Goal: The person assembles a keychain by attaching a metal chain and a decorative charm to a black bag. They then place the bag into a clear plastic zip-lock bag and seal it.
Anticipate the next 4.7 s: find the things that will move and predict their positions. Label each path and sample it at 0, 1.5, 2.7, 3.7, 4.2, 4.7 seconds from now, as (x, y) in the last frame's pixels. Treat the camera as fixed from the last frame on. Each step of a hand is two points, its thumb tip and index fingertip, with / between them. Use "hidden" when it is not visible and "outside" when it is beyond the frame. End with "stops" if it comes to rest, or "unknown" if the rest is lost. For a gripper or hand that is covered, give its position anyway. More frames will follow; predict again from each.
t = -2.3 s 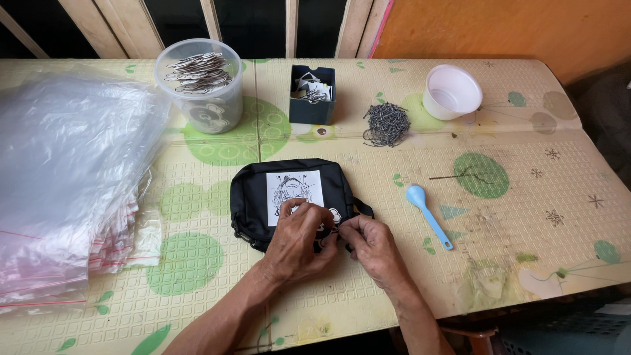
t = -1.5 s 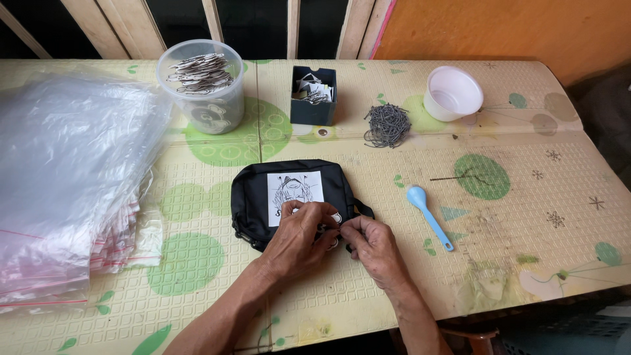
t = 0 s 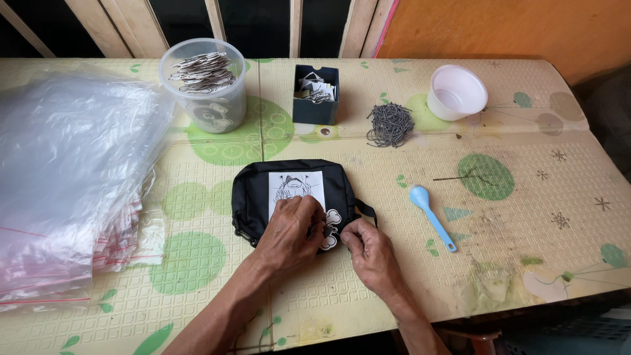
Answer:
left hand: (315, 227)/(318, 219) (247, 190)/(235, 177) (240, 175)/(231, 181) (240, 173)/(229, 180) (236, 162)/(233, 166) (269, 193)/(268, 180)
right hand: (347, 234)/(345, 239) (340, 204)/(350, 194) (328, 87)/(328, 85) (327, 78)/(326, 82) (332, 85)/(332, 86) (297, 181)/(295, 180)

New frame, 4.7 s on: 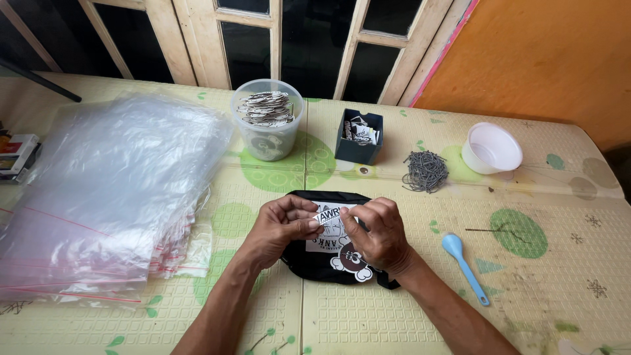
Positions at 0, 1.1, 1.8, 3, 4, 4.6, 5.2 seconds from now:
black pouch with white printed patch: (333, 238) (333, 238) (333, 238) (344, 243) (387, 258) stops
white NAWRI sticker: (329, 216) (330, 239) (324, 225) (379, 253) (379, 253) (379, 253) hidden
clear zip-lock bag with red seal: hidden hidden hidden (129, 197) (217, 228) (242, 231) (220, 188)
left hand: (317, 223)/(315, 210) (326, 230)/(318, 210) (308, 211)/(304, 204) (125, 184)/(127, 179) (214, 180)/(196, 195) (291, 195)/(296, 187) (279, 162)/(282, 153)
right hand: (344, 215)/(342, 214) (322, 239)/(325, 202) (335, 224)/(329, 218) (391, 238)/(390, 219) (436, 258)/(437, 239) (436, 257)/(436, 239) (288, 199)/(288, 191)

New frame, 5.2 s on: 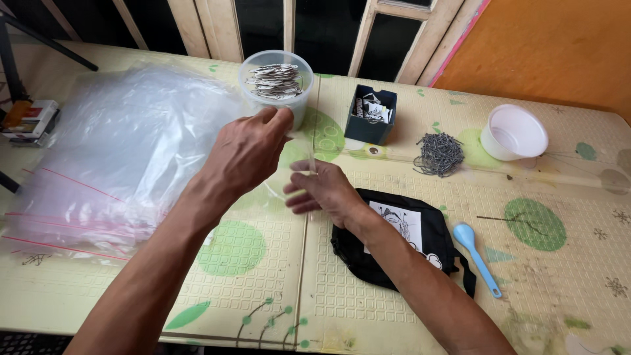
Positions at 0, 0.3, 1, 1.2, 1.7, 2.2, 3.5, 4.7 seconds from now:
black pouch with white printed patch: (392, 240) (392, 240) (392, 240) (392, 240) (392, 240) (392, 240) (385, 231) (320, 208)
skull and crossbones charm with chain: (430, 260) (430, 260) (430, 260) (430, 260) (430, 260) (430, 260) (411, 263) (338, 231)
white NAWRI sticker: hidden hidden hidden hidden hidden hidden (379, 232) (320, 206)
clear zip-lock bag with red seal: (222, 158) (201, 159) (245, 204) (243, 203) (248, 208) (254, 203) (263, 206) (265, 208)
left hand: (283, 135)/(286, 125) (252, 228)/(250, 224) (278, 246)/(258, 243) (306, 222)/(292, 201) (301, 208)/(299, 201) (305, 210)/(305, 202) (307, 219)/(301, 197) (311, 207)/(315, 199)
right hand: (292, 174)/(293, 166) (294, 156)/(271, 129) (312, 198)/(305, 172) (305, 193)/(322, 166) (299, 195)/(323, 175) (324, 169)/(339, 150) (441, 241)/(445, 247) (368, 205)/(376, 209)

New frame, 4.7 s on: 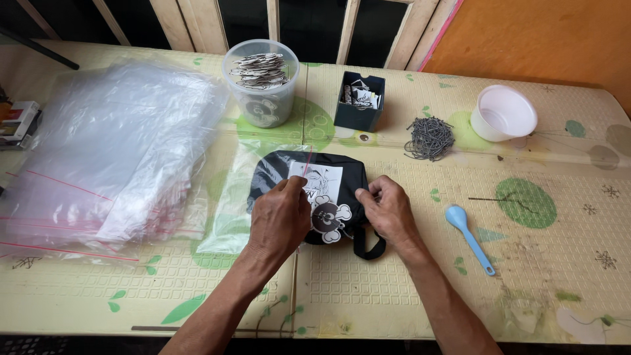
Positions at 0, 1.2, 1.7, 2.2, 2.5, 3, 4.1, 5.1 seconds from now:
black pouch with white printed patch: (310, 196) (294, 197) (266, 193) (275, 194) (286, 194) (282, 194) (306, 206) (305, 203)
skull and crossbones charm with chain: (326, 217) (303, 224) (294, 221) (285, 218) (299, 216) (298, 215) (326, 229) (324, 225)
white NAWRI sticker: (312, 195) (302, 196) (262, 190) (272, 190) (292, 182) (276, 191) (302, 202) (301, 198)
clear zip-lock bag with red seal: (254, 199) (294, 205) (286, 205) (293, 209) (305, 205) (297, 202) (318, 212) (321, 211)
left hand: (300, 195)/(304, 187) (374, 227)/(386, 207) (322, 198)/(315, 181) (233, 217)/(225, 208) (231, 196)/(210, 186) (224, 173)/(215, 187) (260, 144)/(254, 142) (248, 170)/(239, 167)
right hand: (359, 191)/(366, 195) (396, 172)/(351, 205) (376, 174)/(338, 200) (352, 208)/(336, 214) (376, 199)/(361, 203) (361, 175)/(355, 187) (387, 188)/(385, 202) (400, 238)/(422, 214)

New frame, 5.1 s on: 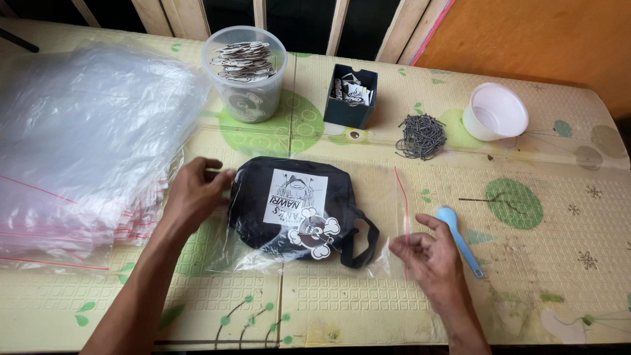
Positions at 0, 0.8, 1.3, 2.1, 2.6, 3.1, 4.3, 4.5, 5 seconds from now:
clear zip-lock bag with red seal: (311, 215) (309, 218) (312, 224) (316, 222) (316, 222) (316, 222) (325, 225) stops
left hand: (232, 170)/(222, 166) (211, 265)/(204, 258) (341, 258)/(343, 208) (328, 204)/(317, 171) (328, 207)/(317, 169) (368, 173)/(370, 163) (393, 175)/(390, 173) (393, 173)/(389, 172) (402, 170)/(398, 168)
right hand: (392, 244)/(414, 218) (400, 285)/(421, 264) (398, 274)/(419, 247) (315, 222)/(338, 185) (322, 217)/(342, 184) (395, 177)/(405, 172) (399, 171)/(395, 172) (399, 171)/(393, 173) (398, 174)/(394, 177)

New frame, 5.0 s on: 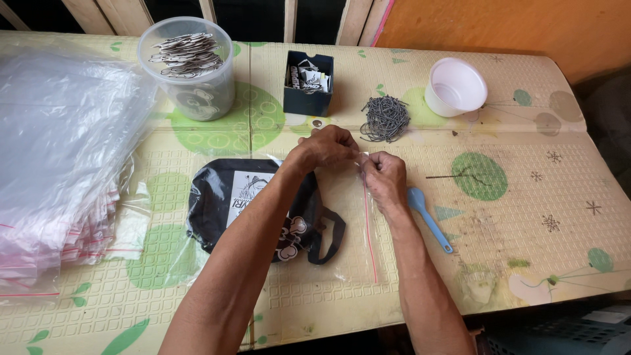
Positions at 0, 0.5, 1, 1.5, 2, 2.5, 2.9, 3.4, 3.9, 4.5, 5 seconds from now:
left hand: (363, 155)/(360, 154) (361, 148)/(361, 154) (361, 153)/(361, 145) (359, 156)/(359, 147) (361, 156)/(361, 144) (360, 158)/(358, 145) (361, 152)/(354, 142) (367, 154)/(359, 141) (369, 160)/(364, 144) (364, 158)/(361, 144) (362, 157)/(359, 145)
right hand: (361, 159)/(358, 163) (360, 160)/(357, 164) (362, 159)/(359, 164) (361, 162)/(359, 167) (362, 163)/(360, 167) (361, 162)/(359, 165) (362, 166)/(360, 168) (360, 169)/(358, 169) (357, 166)/(356, 169) (361, 179)/(360, 182) (362, 187)/(362, 190)

